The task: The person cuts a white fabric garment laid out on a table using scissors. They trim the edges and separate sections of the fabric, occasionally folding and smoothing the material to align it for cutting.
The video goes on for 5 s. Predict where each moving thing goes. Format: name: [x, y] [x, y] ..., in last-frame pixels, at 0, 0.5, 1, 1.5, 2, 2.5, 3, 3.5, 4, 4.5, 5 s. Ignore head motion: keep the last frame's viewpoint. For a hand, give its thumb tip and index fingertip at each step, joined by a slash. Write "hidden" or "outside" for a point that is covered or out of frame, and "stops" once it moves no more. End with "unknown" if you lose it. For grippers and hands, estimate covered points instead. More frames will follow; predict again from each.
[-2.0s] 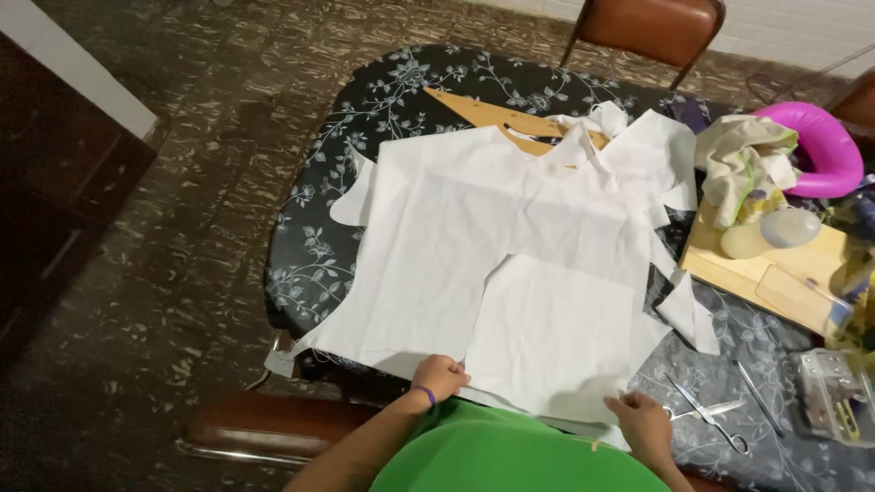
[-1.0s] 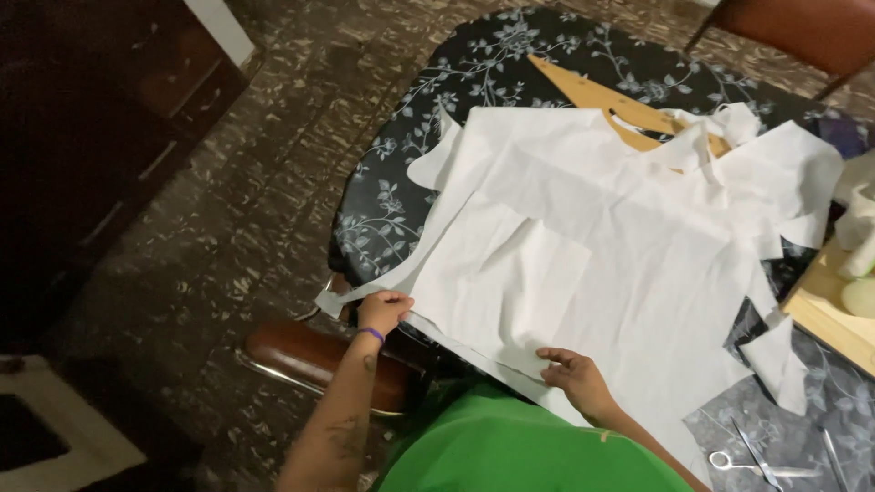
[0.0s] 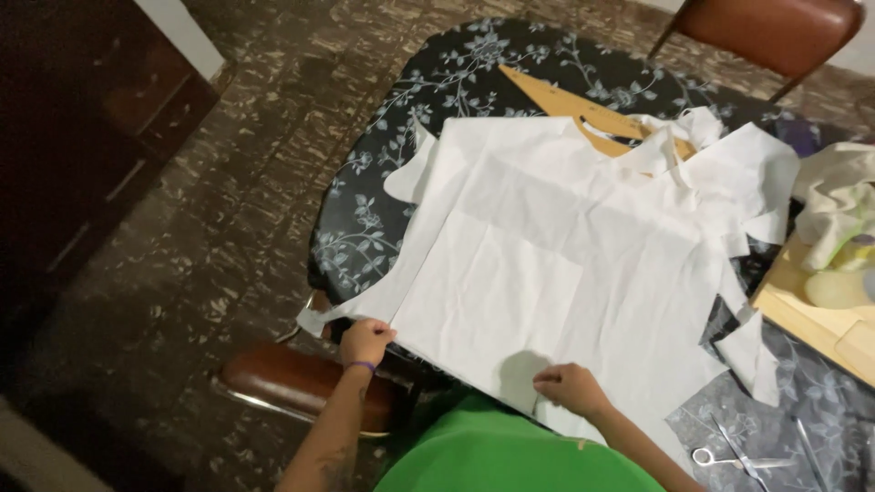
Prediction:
small rectangular white fabric piece: [485, 312] [488, 302] [489, 296] [503, 276] [533, 203] [535, 197] [535, 190] [522, 201] [531, 199] [555, 310] [603, 348]
left hand: [393, 332]/[389, 332] [398, 306]/[393, 301] [446, 218]/[450, 212] [465, 199]/[465, 198] [487, 129]/[487, 127] [496, 123]/[497, 122] [460, 203]/[450, 198] [439, 256]/[430, 248] [449, 226]/[445, 222] [493, 359]/[490, 353] [584, 379]/[586, 365]
right hand: [539, 385]/[536, 383] [561, 278]/[575, 260] [564, 276]/[576, 269] [577, 256]/[584, 255] [610, 177]/[622, 175] [611, 181]/[621, 182] [589, 246]/[598, 246] [565, 305]/[572, 305] [570, 276]/[572, 283] [621, 386]/[621, 392] [677, 386]/[678, 395]

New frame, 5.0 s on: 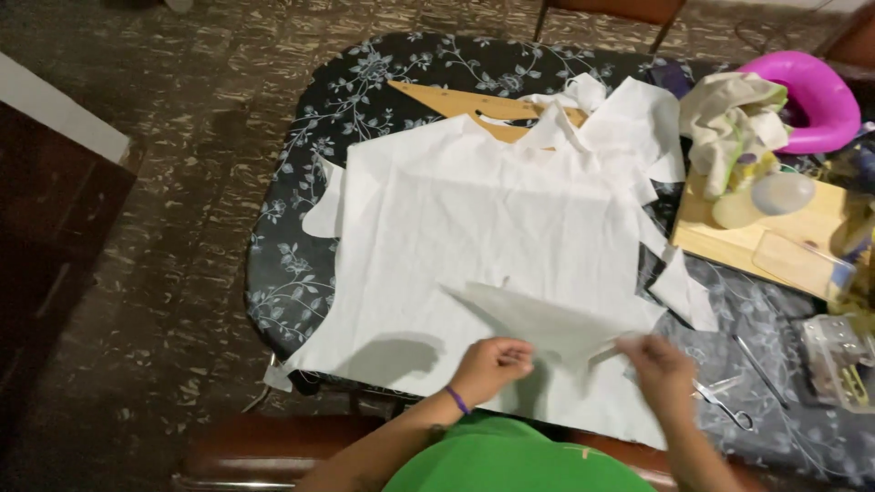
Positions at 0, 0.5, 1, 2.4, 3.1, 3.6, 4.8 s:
small rectangular white fabric piece: [554, 325] [715, 306] stops
large white fabric garment panel: [492, 253] [492, 253] [492, 253] [492, 253] [481, 271] [471, 276] [434, 292]
metal scissors: [711, 396] [711, 396] [701, 395] [634, 337] [405, 405] [337, 443] [316, 456]
left hand: [531, 366]/[532, 351] [457, 400]/[457, 395] [469, 412]/[469, 408] [461, 423]/[459, 386] [312, 352]/[298, 325] [309, 365]/[302, 348] [326, 434]/[319, 435]
right hand: [622, 344]/[625, 353] [700, 385]/[748, 381] [694, 419]/[705, 422] [645, 369]/[631, 317] [429, 427]/[434, 389] [381, 455]/[373, 423] [321, 471]/[327, 462]

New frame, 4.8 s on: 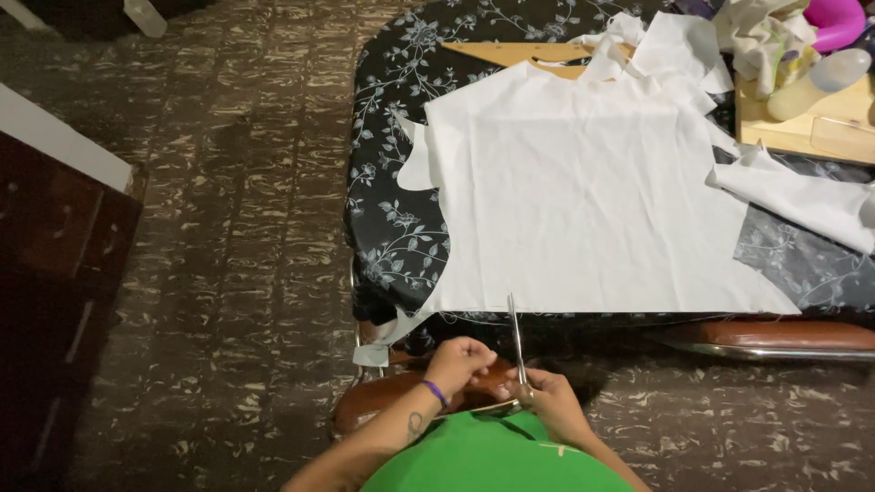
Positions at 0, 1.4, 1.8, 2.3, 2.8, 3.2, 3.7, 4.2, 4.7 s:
large white fabric garment panel: [581, 195] [577, 187] [578, 188] [579, 188] [578, 188] [575, 184] [575, 185] [581, 177] [584, 173]
metal scissors: [520, 358] [491, 332] [489, 331] [487, 331] [488, 310] [486, 302] [486, 298] [488, 277] [488, 279]
left hand: [495, 355]/[489, 358] [466, 325]/[478, 308] [465, 327]/[477, 308] [465, 329]/[476, 309] [464, 322]/[474, 303] [464, 323]/[473, 305] [465, 324]/[471, 309] [466, 318]/[473, 303] [462, 321]/[473, 299]
right hand: [507, 385]/[505, 380] [481, 355]/[485, 366] [477, 348]/[485, 366] [476, 351]/[487, 368] [475, 325]/[484, 347] [475, 315]/[483, 337] [478, 312]/[490, 332] [479, 286]/[487, 305] [476, 291]/[485, 308]

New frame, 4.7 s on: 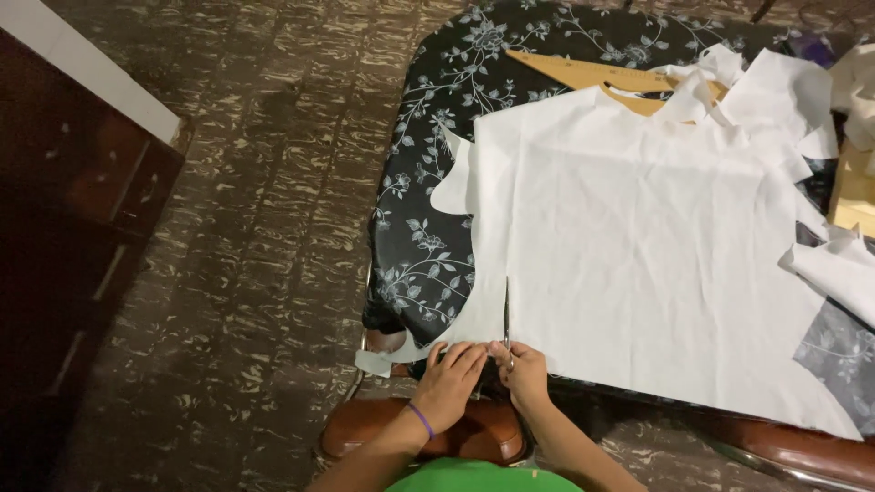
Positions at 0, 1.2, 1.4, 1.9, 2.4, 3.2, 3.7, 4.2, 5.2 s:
large white fabric garment panel: [640, 246] [643, 244] [643, 244] [645, 240] [647, 244] [651, 237] [653, 236] [654, 236] [654, 229]
metal scissors: [507, 328] [508, 302] [510, 290] [512, 267] [510, 269] [514, 242] [517, 224] [517, 218] [521, 191]
long white fabric strip: hidden [484, 262] [486, 261] [491, 258] [488, 258] [492, 249] [493, 251] [494, 249] [496, 244]
right hand: [493, 339]/[498, 358] [491, 312]/[499, 327] [497, 300]/[508, 323] [498, 273]/[511, 298] [494, 278]/[512, 303] [498, 247]/[519, 272] [504, 230]/[516, 254] [502, 224]/[520, 247] [508, 193]/[526, 219]

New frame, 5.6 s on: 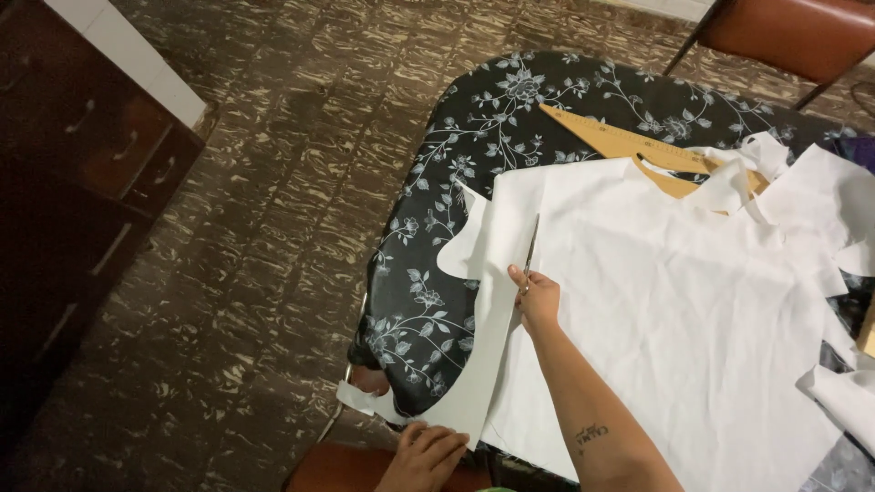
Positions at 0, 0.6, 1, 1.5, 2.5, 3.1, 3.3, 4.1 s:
metal scissors: [528, 262] [535, 237] [534, 236] [541, 218] [543, 205] [547, 198] [551, 193] [550, 313]
long white fabric strip: [495, 314] [491, 316] [491, 316] [493, 320] [494, 315] [493, 315] [494, 314] [482, 255]
left hand: [462, 461]/[470, 446] [461, 462]/[466, 447] [463, 455]/[468, 447] [461, 459]/[468, 451] [465, 463]/[466, 457] [468, 462]/[467, 451] [468, 461]/[464, 456] [421, 252]/[439, 205]
right hand: [510, 266]/[526, 291] [522, 237]/[537, 267] [516, 240]/[535, 265] [526, 218]/[542, 248] [529, 206]/[540, 231] [533, 199]/[543, 222] [538, 191]/[539, 214] [529, 331]/[539, 345]

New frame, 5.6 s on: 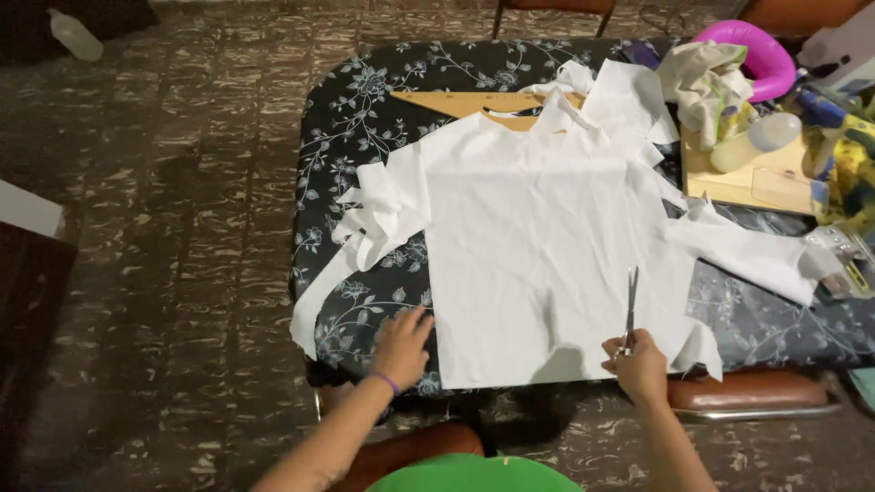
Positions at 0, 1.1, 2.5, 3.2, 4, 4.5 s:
large white fabric garment panel: [547, 253] [565, 230] [557, 241] [560, 242] [568, 261] hidden
metal scissors: [630, 321] [603, 285] [634, 349] [636, 330] hidden hidden
left hand: [422, 351]/[433, 317] [552, 309]/[553, 321] [552, 268]/[550, 280] [504, 268]/[505, 270] [431, 268]/[434, 245] [452, 216]/[432, 203]
right hand: [609, 343]/[616, 347] [586, 306]/[601, 307] [637, 343]/[621, 358] [620, 314]/[617, 330] [733, 306]/[727, 294] unknown

